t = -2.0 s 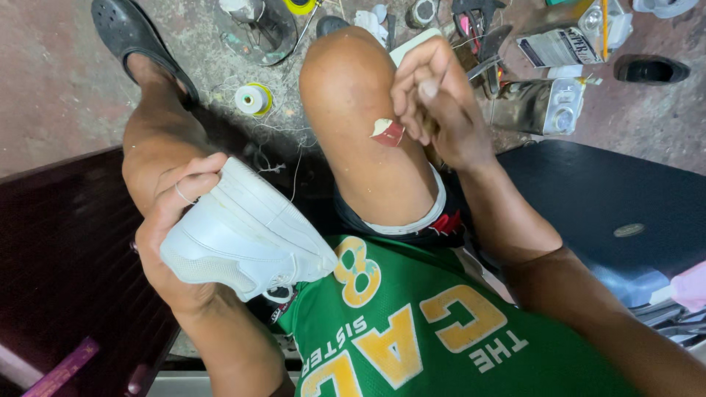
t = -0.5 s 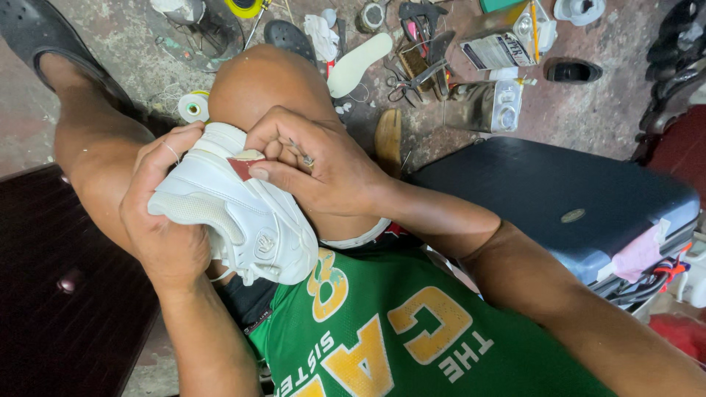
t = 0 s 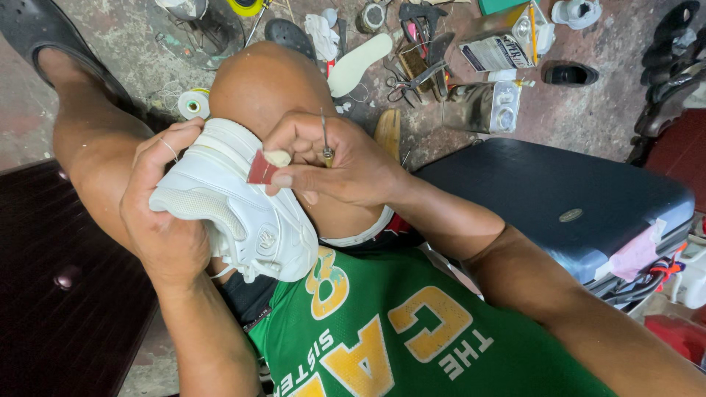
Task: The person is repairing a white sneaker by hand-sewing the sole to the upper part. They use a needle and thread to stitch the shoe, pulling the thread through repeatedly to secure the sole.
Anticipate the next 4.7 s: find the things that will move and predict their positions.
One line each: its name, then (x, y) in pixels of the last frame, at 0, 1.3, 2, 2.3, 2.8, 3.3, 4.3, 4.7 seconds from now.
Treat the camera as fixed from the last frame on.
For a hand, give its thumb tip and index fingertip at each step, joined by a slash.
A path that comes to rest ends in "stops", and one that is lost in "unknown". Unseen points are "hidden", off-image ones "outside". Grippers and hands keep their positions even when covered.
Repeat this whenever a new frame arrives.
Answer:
white sneaker: (235, 205) (233, 207) (234, 208) (233, 210) (239, 214) (236, 206) (260, 190) (262, 195)
small wax lump in red wrapper: (266, 167) (248, 158) (255, 175) (254, 179) (228, 145) hidden hidden hidden
wooden-handled stitching awl: (327, 146) (301, 164) hidden hidden hidden hidden (286, 169) (291, 172)
white stitching thread: (170, 148) (169, 151) (167, 151) (167, 152) (172, 149) (179, 158) (208, 145) (210, 155)
left hand: (189, 183)/(190, 139) (192, 178)/(188, 139) (173, 186)/(184, 138) (171, 190)/(186, 140) (181, 181)/(188, 137) (222, 180)/(204, 140) (246, 138)/(228, 133) (234, 151)/(222, 139)
right hand: (278, 180)/(271, 166) (255, 172)/(250, 151) (248, 179)/(243, 158) (246, 179)/(243, 159) (233, 152)/(230, 137) (387, 110)/(376, 103) (326, 184)/(296, 159) (337, 189)/(301, 160)

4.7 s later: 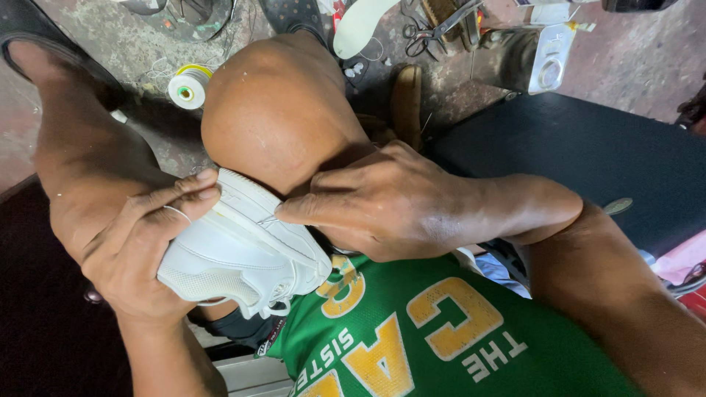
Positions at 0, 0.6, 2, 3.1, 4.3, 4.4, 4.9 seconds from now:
white sneaker: (243, 245) (241, 247) (252, 238) (301, 238) (279, 205) stops
wooden-handled stitching awl: (271, 218) (262, 220) hidden (352, 184) (322, 202) hidden hidden
white stitching thread: (176, 212) (175, 214) (224, 184) (173, 328) (176, 270) (177, 263) (189, 263)
left hand: (203, 202)/(188, 189) (217, 220)/(194, 186) (206, 203)/(221, 171) (281, 263)/(265, 272) (263, 226)/(279, 228) (265, 220)/(281, 221) (265, 213)/(275, 188)
right hand: (326, 227)/(281, 205) (317, 225)/(273, 212) (283, 210)/(257, 199) (354, 193)/(348, 181) (342, 211)/(335, 195) (339, 209)/(336, 195) (336, 208)/(325, 201)

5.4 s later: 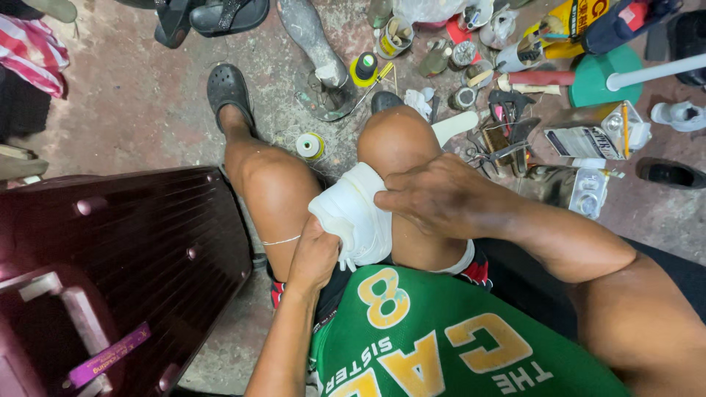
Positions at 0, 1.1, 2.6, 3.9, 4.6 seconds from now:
white sneaker: (354, 214) (338, 216) (347, 206) (368, 203) (340, 213)
wooden-handled stitching awl: hidden hidden hidden (397, 205) (372, 205)
white stitching thread: (282, 240) (271, 253) (396, 178) (374, 208) (310, 226)
left hand: (347, 223)/(357, 203) (336, 228)/(338, 215) (316, 238)/(321, 226) (357, 203)/(358, 198) (274, 217)/(267, 207)
right hand: (409, 212)/(389, 203) (392, 212)/(386, 206) (410, 178)/(446, 159) (395, 222)/(405, 218) (363, 218)/(353, 197)

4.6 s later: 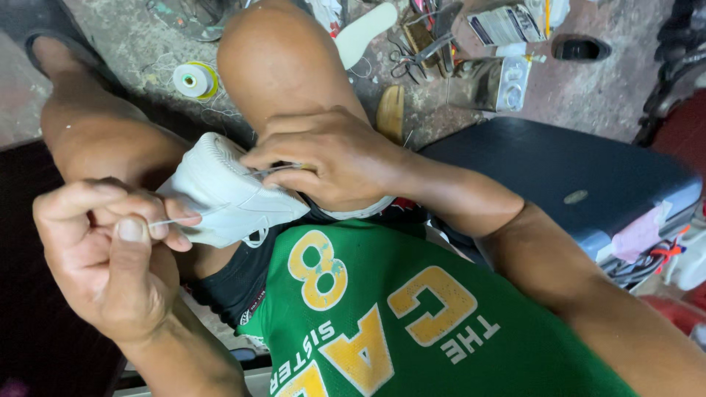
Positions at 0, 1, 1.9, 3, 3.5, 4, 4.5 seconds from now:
white sneaker: (229, 193) (257, 164) (257, 164) (257, 164) (257, 164) (250, 177) (257, 172)
wooden-handled stitching awl: (278, 168) (327, 160) (282, 171) (276, 189) (272, 199) (268, 170) (275, 158)
white stitching thread: (193, 216) (283, 194) (245, 217) (279, 133) (297, 91) (153, 249) (192, 247)
left hand: (132, 217)/(118, 203) (273, 188)/(229, 146) (267, 204)/(191, 176) (281, 203)/(176, 144) (229, 214)/(171, 193) (245, 210)/(238, 192) (177, 252)/(186, 250)
right hand: (270, 187)/(247, 163) (301, 195)/(301, 189) (268, 210)/(267, 201) unknown

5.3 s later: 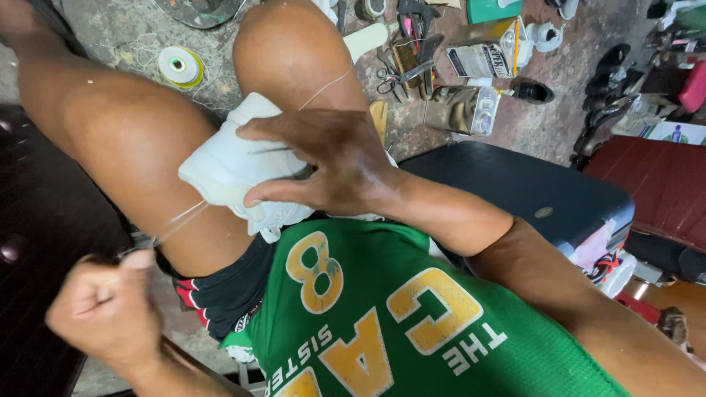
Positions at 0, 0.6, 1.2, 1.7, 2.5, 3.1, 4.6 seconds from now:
white sneaker: (245, 168) (243, 174) (238, 176) (231, 183) (221, 181) (250, 177) (262, 179)
wooden-handled stitching awl: (271, 150) (270, 139) (311, 143) (343, 146) (277, 181) (366, 38) hidden
white stitching thread: (180, 222) (162, 218) (286, 121) (274, 176) (295, 90) (312, 113) hidden
left hand: (143, 253)/(127, 296) (124, 247)/(113, 238) (208, 216)/(216, 191) (187, 215)/(178, 241) (226, 209)/(222, 203) (135, 233)/(52, 203) (277, 161)/(259, 104)
right hand: (252, 206)/(249, 132) (260, 205)/(248, 128) (342, 195)/(313, 86) (308, 178)/(333, 167) (226, 187)/(260, 178) (354, 65)/(340, 88) (336, 168)/(314, 153)

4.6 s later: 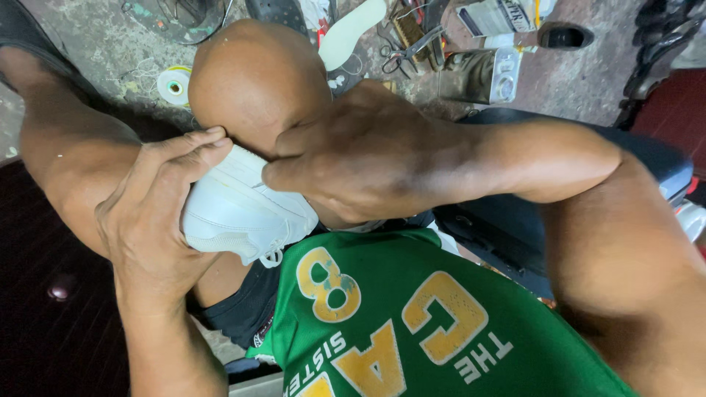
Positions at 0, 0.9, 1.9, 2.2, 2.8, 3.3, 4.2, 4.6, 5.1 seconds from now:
white sneaker: (243, 207) (246, 216) (255, 198) (259, 180) (233, 192) (237, 185) (253, 180) (243, 180) (243, 180)
wooden-handled stitching awl: hidden hidden (289, 176) hidden hidden hidden hidden (326, 138) (312, 147)
white stitching thread: hidden hidden (197, 283) (162, 269) (151, 278) (146, 273) (303, 129) (299, 149) (295, 152)
left hand: (253, 189)/(220, 140) (231, 190)/(226, 149) (160, 322)/(175, 312) (229, 217)/(247, 215) (227, 209)/(230, 210) (238, 217)/(248, 205) (206, 243)/(207, 224) (268, 237)/(239, 237) (285, 178)/(276, 178)
right hand: (313, 191)/(287, 179) (288, 183)/(262, 177) (304, 185)/(314, 164) (297, 196)/(309, 171) (287, 207)/(296, 193) (281, 203)/(277, 187) (327, 132)/(378, 85) (310, 176)/(356, 126) (306, 182)/(353, 139)

